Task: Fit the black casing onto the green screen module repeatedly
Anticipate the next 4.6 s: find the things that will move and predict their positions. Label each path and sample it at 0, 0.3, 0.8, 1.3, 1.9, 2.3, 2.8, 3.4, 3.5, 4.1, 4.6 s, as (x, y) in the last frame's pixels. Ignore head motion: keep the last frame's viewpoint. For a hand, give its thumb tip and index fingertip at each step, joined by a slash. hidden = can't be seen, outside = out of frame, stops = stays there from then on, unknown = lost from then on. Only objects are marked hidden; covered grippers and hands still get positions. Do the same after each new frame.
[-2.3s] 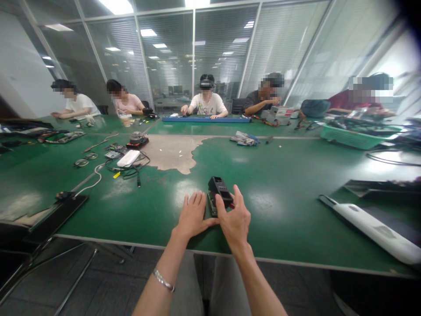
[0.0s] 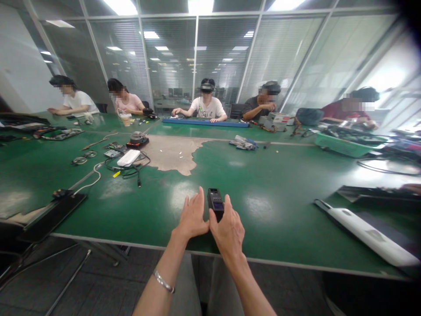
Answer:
black plastic casing: (216, 203) (217, 203) (219, 202) (218, 200) (239, 205) (240, 207) (239, 207) (237, 206) (230, 202) (216, 202) (216, 206)
left hand: (211, 216)/(202, 189) (213, 216)/(203, 189) (211, 218)/(205, 194) (214, 219)/(209, 199) unknown
right hand: (215, 210)/(229, 195) (217, 211)/(230, 198) (215, 210)/(232, 197) (216, 204)/(229, 192) (238, 211)/(252, 203) (236, 214)/(255, 203) (237, 214)/(254, 203) (237, 211)/(249, 200) (232, 207)/(243, 195) (215, 208)/(225, 194) (215, 216)/(228, 201)

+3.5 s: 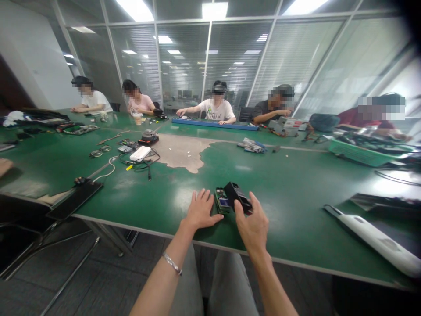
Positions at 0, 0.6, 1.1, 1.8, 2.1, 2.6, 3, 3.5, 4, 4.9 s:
black plastic casing: (238, 197) (224, 197) (223, 202) (225, 202) (224, 201) (223, 198) (238, 191) (252, 205) stops
left hand: (224, 218)/(216, 195) (220, 216)/(212, 187) stops
right hand: (240, 202)/(251, 192) (223, 202)/(233, 191) (222, 210)/(235, 198) (223, 208)/(236, 197) (220, 206)/(235, 195) (221, 204)/(230, 194) (235, 198)/(249, 188) (250, 210)/(265, 204) (246, 212)/(265, 203) (249, 209)/(263, 201)

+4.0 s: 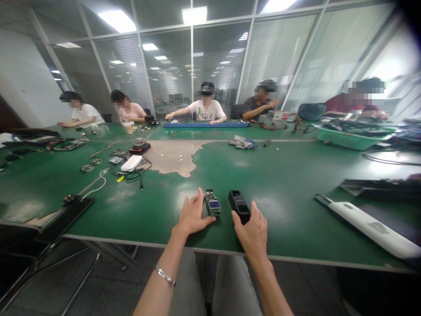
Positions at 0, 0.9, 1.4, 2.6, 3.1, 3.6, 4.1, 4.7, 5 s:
black plastic casing: (239, 205) (239, 204) (214, 196) (214, 203) (214, 203) (217, 195) (235, 202) stops
right hand: (236, 212)/(254, 201) (237, 209)/(251, 199) (213, 202)/(227, 189) (211, 210)/(225, 195) (212, 209)/(227, 196) (217, 200)/(232, 188) (233, 206)/(250, 197) (230, 209)/(249, 197) (231, 209)/(248, 197)

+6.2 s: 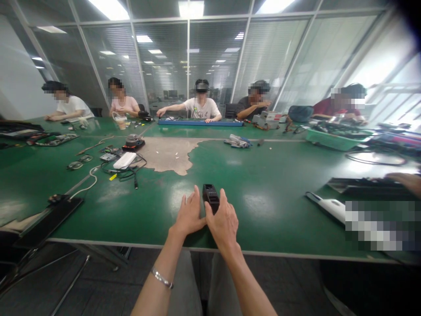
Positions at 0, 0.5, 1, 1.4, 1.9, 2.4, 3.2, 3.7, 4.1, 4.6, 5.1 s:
black plastic casing: (211, 197) (212, 200) (212, 200) (212, 200) (218, 190) (229, 201) (230, 201) (232, 201) (218, 195) (211, 201) (213, 202)
left hand: (208, 217)/(197, 187) (206, 218)/(198, 187) (206, 218)/(198, 187) (205, 218)/(199, 188) (214, 222)/(199, 187) (217, 223)/(199, 187) (215, 219)/(199, 188) (215, 220)/(199, 188) (214, 222)/(196, 187) (209, 219)/(195, 187) (208, 220)/(197, 187)
right hand: (210, 203)/(223, 190) (207, 207)/(224, 192) (209, 207)/(225, 192) (208, 207)/(223, 192) (218, 196)/(231, 183) (228, 206)/(241, 195) (228, 207)/(243, 195) (232, 205)/(247, 195) (219, 198)/(232, 187) (211, 206)/(223, 191) (210, 208)/(226, 193)

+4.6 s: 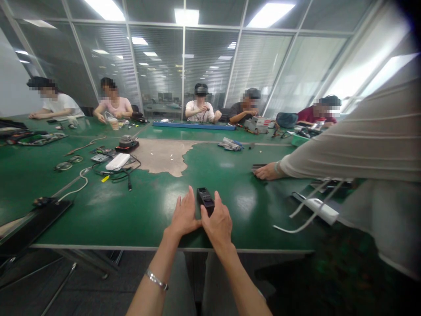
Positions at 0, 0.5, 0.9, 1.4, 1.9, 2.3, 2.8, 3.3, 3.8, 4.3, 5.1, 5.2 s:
black plastic casing: (206, 201) (208, 202) (206, 201) (205, 201) (215, 189) (225, 199) (222, 201) (221, 201) (222, 200) (210, 194) (204, 202) (205, 202)
right hand: (205, 206)/(217, 192) (204, 208)/(220, 194) (205, 206)/(216, 193) (203, 208)/(214, 195) (215, 196)/(229, 183) (224, 205)/(236, 195) (220, 208)/(232, 197) (218, 207)/(233, 194) (220, 207)/(231, 195) (209, 197)/(222, 185) (203, 209)/(214, 196) (203, 210)/(216, 196)

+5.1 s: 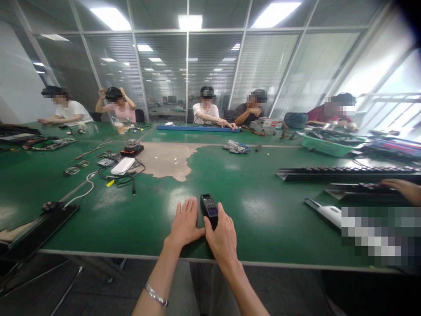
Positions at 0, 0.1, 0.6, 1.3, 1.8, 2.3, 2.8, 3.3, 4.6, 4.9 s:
black plastic casing: (209, 209) (210, 209) (212, 209) (212, 209) (211, 209) (210, 208) (229, 194) (231, 207) (229, 204) (222, 196)
left hand: (205, 227)/(198, 199) (205, 226)/(198, 199) (213, 231)/(198, 199) (211, 231)/(198, 199) (207, 229)/(198, 200) (207, 229)/(198, 200) (213, 234)/(198, 199) (214, 234)/(198, 196) (217, 228)/(203, 201) (215, 226)/(204, 202)
right hand: (208, 217)/(220, 202) (208, 218)/(221, 203) (228, 214)/(232, 204) (212, 216)/(226, 201) (208, 215)/(220, 200) (210, 215)/(217, 202) (228, 202)/(241, 192) (230, 212)/(242, 202) (230, 210)/(238, 202) (221, 204)/(231, 193)

